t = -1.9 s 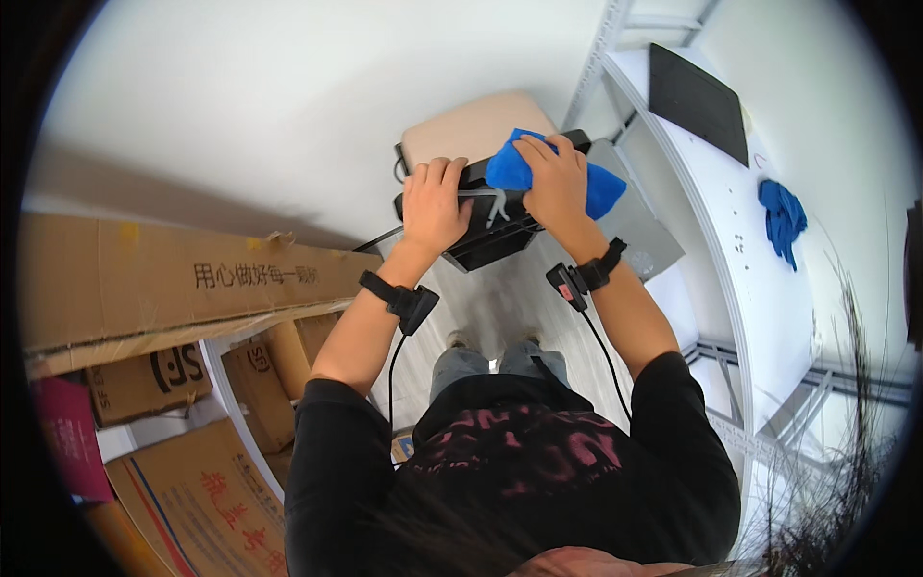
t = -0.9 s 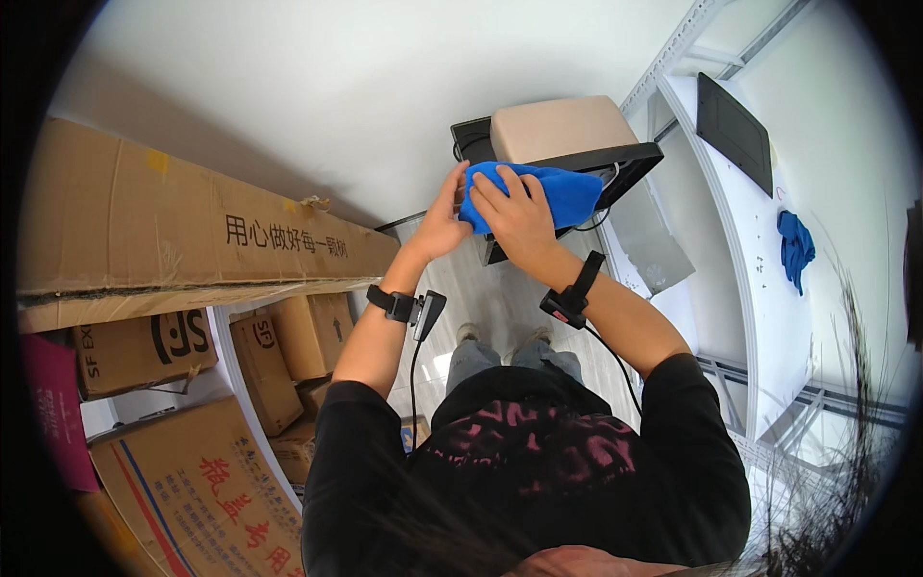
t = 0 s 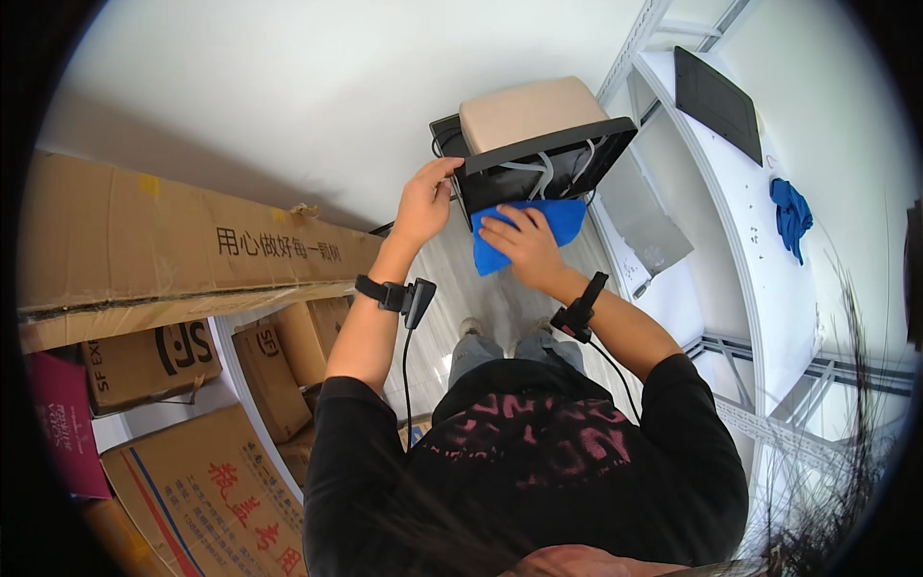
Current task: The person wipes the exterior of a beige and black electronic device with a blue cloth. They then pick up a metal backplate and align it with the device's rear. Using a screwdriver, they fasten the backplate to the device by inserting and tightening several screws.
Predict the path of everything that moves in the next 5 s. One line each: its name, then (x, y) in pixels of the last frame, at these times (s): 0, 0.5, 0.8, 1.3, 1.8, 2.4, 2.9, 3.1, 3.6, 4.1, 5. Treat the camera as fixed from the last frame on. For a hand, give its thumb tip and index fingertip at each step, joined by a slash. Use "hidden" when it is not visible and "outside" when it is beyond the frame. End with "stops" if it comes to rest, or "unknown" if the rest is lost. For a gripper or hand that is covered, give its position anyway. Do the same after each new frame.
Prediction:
blue cloth: (528, 231) (485, 222) (476, 216) (501, 210) (504, 237) (503, 221) (497, 237) (515, 243) (485, 238) (493, 255) (567, 225)
left hand: (448, 180)/(460, 161) (453, 178)/(456, 165) (449, 179)/(451, 165) (449, 178)/(452, 166) (450, 180)/(454, 167) (448, 183)/(452, 169) (449, 184)/(450, 166) (451, 198)/(442, 171) (460, 211)/(451, 196) (455, 216)/(446, 205) (491, 257)/(484, 225)
right hand: (504, 245)/(485, 230) (493, 227)/(470, 196) (488, 218)/(465, 189) (497, 217)/(473, 193) (503, 235)/(486, 214) (495, 234)/(473, 224) (503, 241)/(482, 225) (515, 249)/(494, 231) (489, 243)/(470, 225) (496, 266)/(474, 246) (564, 232)/(563, 208)

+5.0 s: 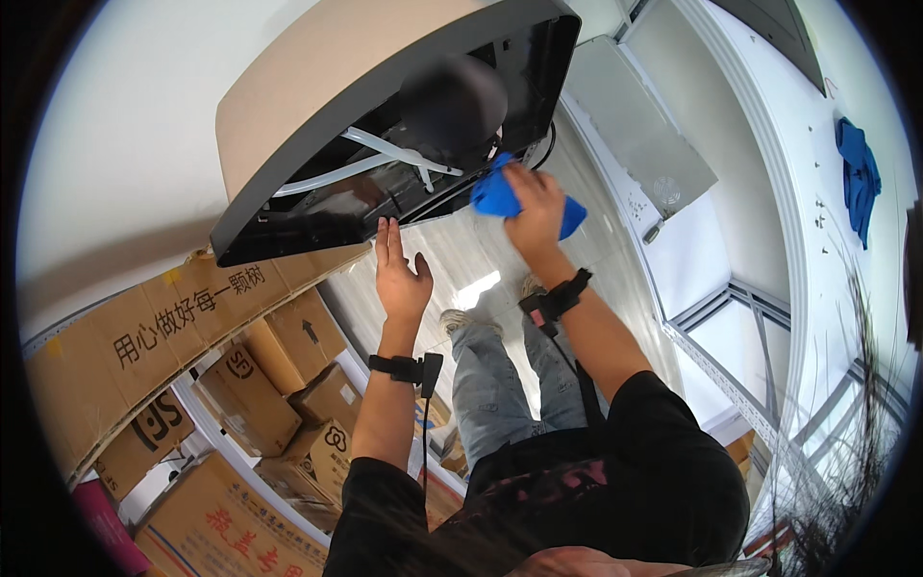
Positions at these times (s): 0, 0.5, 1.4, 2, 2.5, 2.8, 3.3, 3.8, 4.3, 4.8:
blue cloth: (516, 196) (553, 190) (687, 326) (769, 392) (822, 348) (821, 339) (835, 352) (835, 352) hidden hidden
left hand: (415, 255)/(392, 217) (415, 257)/(393, 218) (566, 314)/(575, 256) (750, 414)/(765, 348) (816, 352)/(824, 314) (813, 339)/(822, 307) (796, 340)/(812, 316) (601, 267)/(604, 254) (593, 221)/(596, 215) (580, 233)/(582, 227)
right hand: (516, 203)/(505, 169) (541, 192)/(525, 161) (673, 333)/(714, 283) (796, 403)/(797, 380) (836, 354)/(829, 351) (824, 351)/(826, 344) (831, 358)/(846, 355) (630, 277)/(632, 271) (666, 221)/(666, 215) (637, 211)/(639, 207)

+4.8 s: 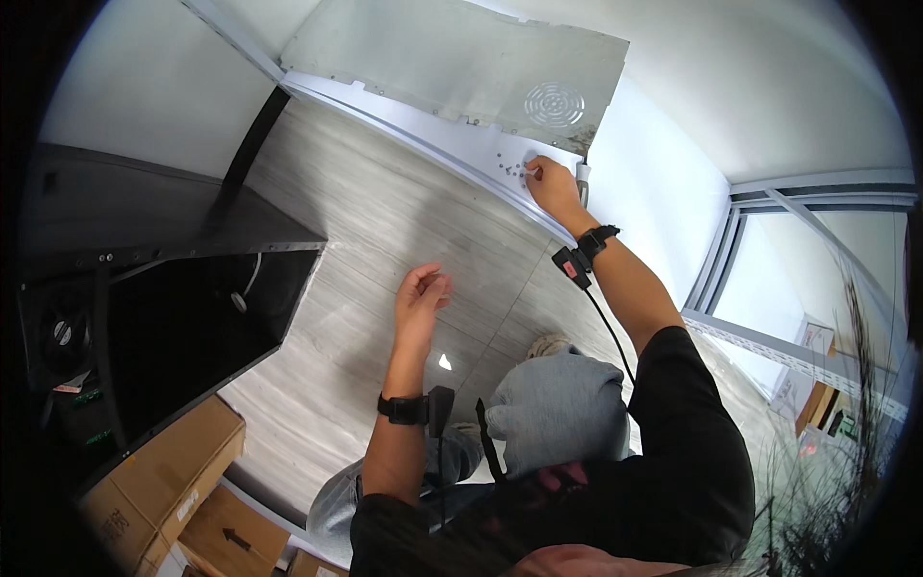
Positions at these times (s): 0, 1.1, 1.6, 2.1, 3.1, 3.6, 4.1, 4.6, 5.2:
metal backplate with vent: (461, 65) (461, 65) (463, 61) (462, 59) (495, 32) (521, 63) (529, 70) (566, 53) (475, 15)
left hand: (439, 279)/(440, 266) (447, 291)/(445, 279) (498, 235)/(501, 224) (513, 196)/(509, 185) (419, 122)/(444, 127) (458, 168)/(464, 159) (484, 172)/(488, 156) (517, 181)/(533, 173) (530, 263)/(559, 291)
right hand: (530, 177)/(530, 169) (546, 165)/(547, 166) (589, 145)/(581, 149) (575, 112)/(577, 122) (687, 28)/(678, 22) (833, 75)/(821, 76) (776, 206)/(736, 150) (722, 137)/(706, 127) (686, 65)/(680, 54)

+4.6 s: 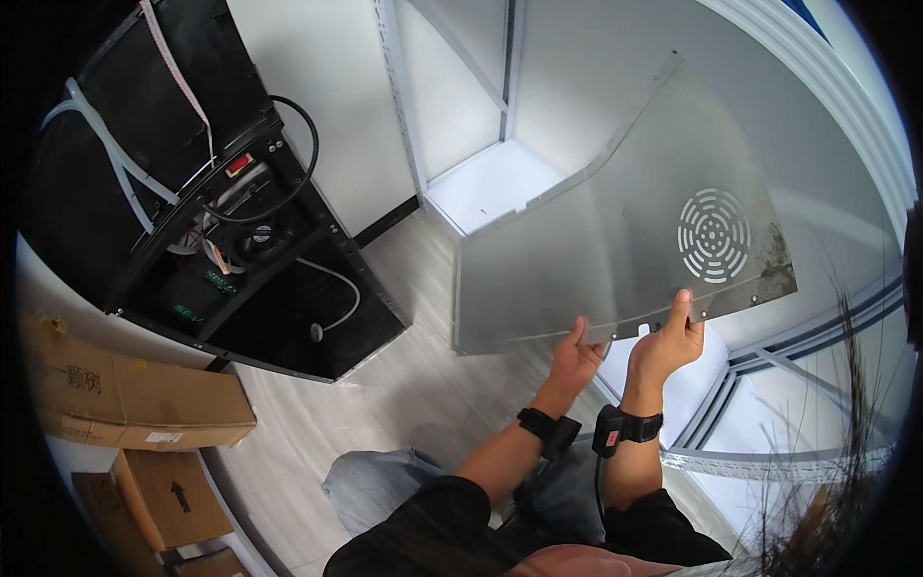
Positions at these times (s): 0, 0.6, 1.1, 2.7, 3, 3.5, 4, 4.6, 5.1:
metal backplate with vent: (620, 245) (584, 215) (491, 216) (333, 315) (328, 312) (311, 306) (286, 310) (317, 306) (322, 290)
left hand: (574, 318)/(585, 316) (570, 368)/(583, 394) (319, 295)/(305, 266) (247, 354)/(260, 370) (237, 352)/(251, 365) (226, 346)/(234, 355) (211, 353)/(208, 362) (221, 343)/(212, 353) (227, 336)/(215, 346)
right hand: (685, 291)/(679, 287) (673, 255)/(673, 250) (623, 219)/(619, 205) (368, 245)/(375, 240) (371, 235)/(382, 227) (360, 235)/(373, 222) (335, 245)/(355, 236) (351, 234)/(372, 221) (367, 226)/(384, 214)

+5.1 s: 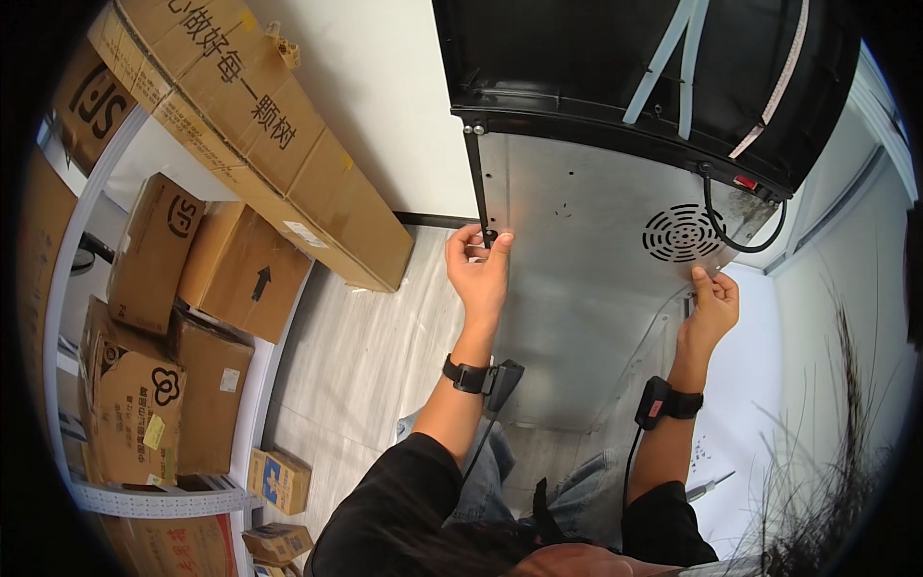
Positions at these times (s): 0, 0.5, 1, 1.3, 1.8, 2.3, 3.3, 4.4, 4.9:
metal backplate with vent: (594, 267) (592, 264) (596, 259) (598, 259) (600, 258) (599, 258) (598, 269) (623, 276) (628, 274)
left hand: (509, 233)/(480, 227) (504, 232)/(483, 230) (508, 231)/(486, 228) (508, 231)/(485, 227) (511, 230)/(487, 228) (512, 230)/(488, 229) (504, 225)/(531, 206) (601, 222)/(667, 169) (598, 221)/(666, 166)

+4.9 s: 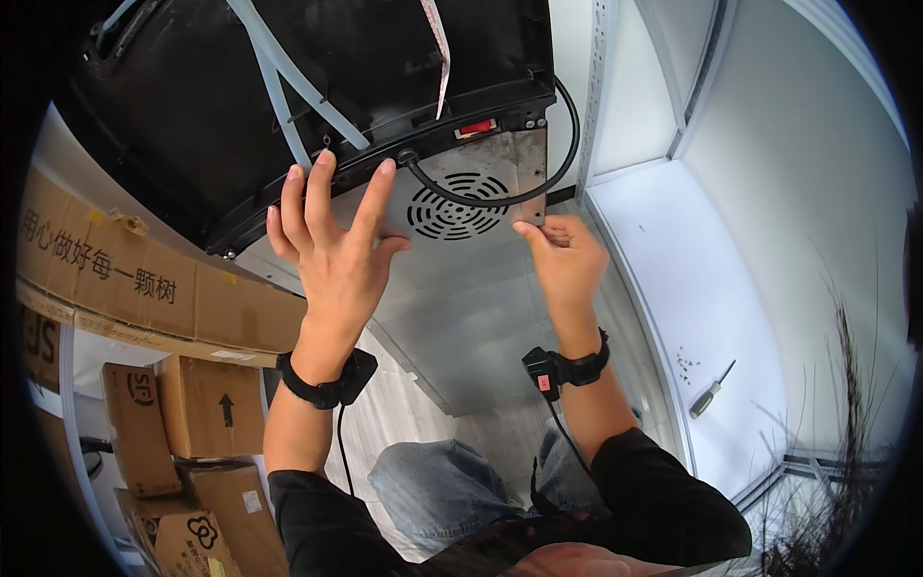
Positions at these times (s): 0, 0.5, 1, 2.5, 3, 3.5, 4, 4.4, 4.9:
left hand: (394, 242)/(390, 168) (393, 241)/(400, 181) (390, 246)/(393, 180) (394, 247)/(401, 185) stops
right hand: (522, 225)/(544, 226) (533, 189)/(551, 179) (559, 189)/(564, 185) (541, 178)/(553, 183) (536, 169)/(556, 194) (532, 178)/(554, 186) stops

